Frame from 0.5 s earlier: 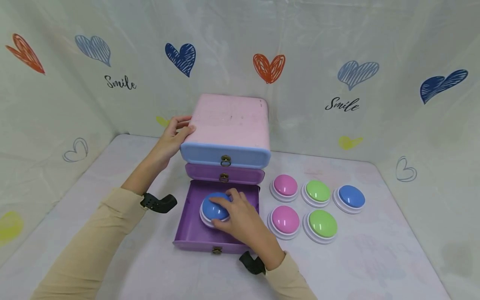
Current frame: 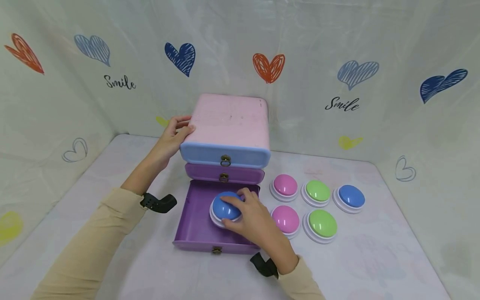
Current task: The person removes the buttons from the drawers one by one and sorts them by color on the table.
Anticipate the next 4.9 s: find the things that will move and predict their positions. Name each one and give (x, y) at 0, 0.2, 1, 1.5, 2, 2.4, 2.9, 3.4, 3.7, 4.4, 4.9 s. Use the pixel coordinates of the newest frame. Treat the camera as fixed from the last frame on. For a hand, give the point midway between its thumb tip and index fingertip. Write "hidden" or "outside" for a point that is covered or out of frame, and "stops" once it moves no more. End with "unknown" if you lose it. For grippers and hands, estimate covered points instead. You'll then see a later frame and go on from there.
blue button with white base: (227, 208) (232, 208) (267, 208) (304, 209) (332, 213) (348, 221) (357, 225) (359, 229) stops
right hand: (218, 211) (224, 211) (262, 210) (301, 211) (329, 215) (347, 220) (358, 224) (359, 227) (360, 229) (343, 219) (293, 231)

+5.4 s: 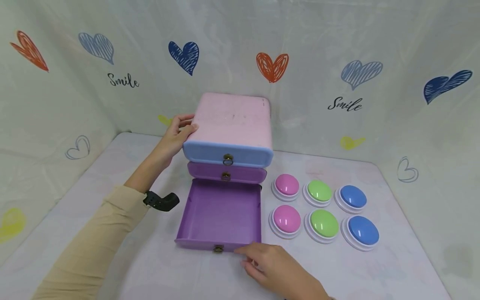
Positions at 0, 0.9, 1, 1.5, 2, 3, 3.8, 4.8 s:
purple drawer with brass pull: (221, 217) (221, 217) (221, 217) (222, 217) (222, 216) (222, 207) (224, 197) (226, 190)
right hand: (236, 261) (215, 267) (215, 267) (220, 263) (218, 262) (218, 246) (220, 225) (223, 208)

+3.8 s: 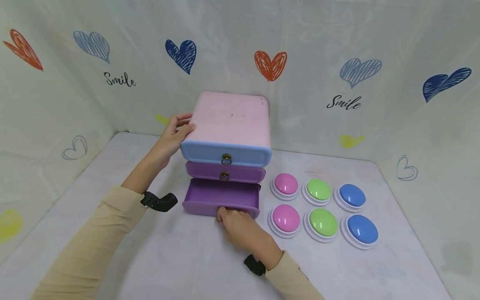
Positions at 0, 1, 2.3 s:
purple drawer with brass pull: (223, 197) (224, 189) (225, 186)
right hand: (219, 225) (221, 208) (225, 200)

